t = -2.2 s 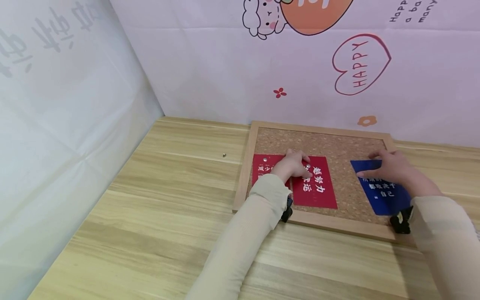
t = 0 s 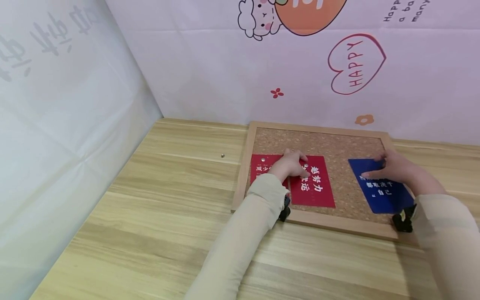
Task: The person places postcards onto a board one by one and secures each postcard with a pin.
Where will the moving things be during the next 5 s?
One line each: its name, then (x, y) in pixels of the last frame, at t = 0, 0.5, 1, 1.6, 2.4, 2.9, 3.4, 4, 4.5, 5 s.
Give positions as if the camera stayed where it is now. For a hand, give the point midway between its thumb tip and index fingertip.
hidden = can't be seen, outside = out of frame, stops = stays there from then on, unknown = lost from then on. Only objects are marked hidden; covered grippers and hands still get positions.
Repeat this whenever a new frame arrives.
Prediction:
left hand: (314, 167) (314, 167) (314, 168) (314, 167) (314, 166) (314, 166) (313, 166) (314, 166) (294, 151) (272, 148)

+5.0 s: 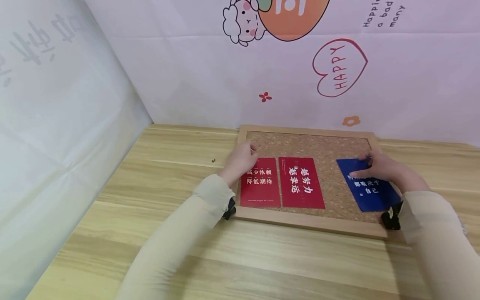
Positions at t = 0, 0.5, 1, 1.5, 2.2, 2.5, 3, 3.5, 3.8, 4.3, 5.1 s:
left hand: (261, 151) (233, 154) (217, 158) (219, 160) (220, 159) (220, 159) (223, 158) (224, 154) (225, 153) (230, 146) (245, 144)

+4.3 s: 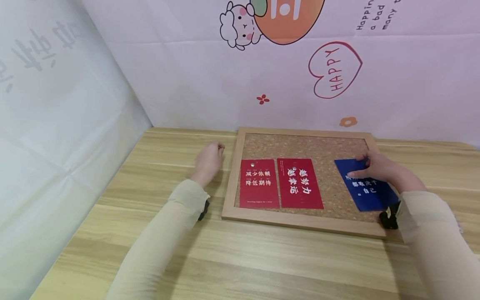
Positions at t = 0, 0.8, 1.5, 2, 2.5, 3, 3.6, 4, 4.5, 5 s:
small metal pushpin: hidden hidden hidden hidden hidden hidden hidden (318, 164) (324, 170) (331, 162)
left hand: (229, 148) (243, 146) (249, 144) (260, 142) (283, 150) (296, 153) (317, 160) (323, 166) (328, 170) (337, 163)

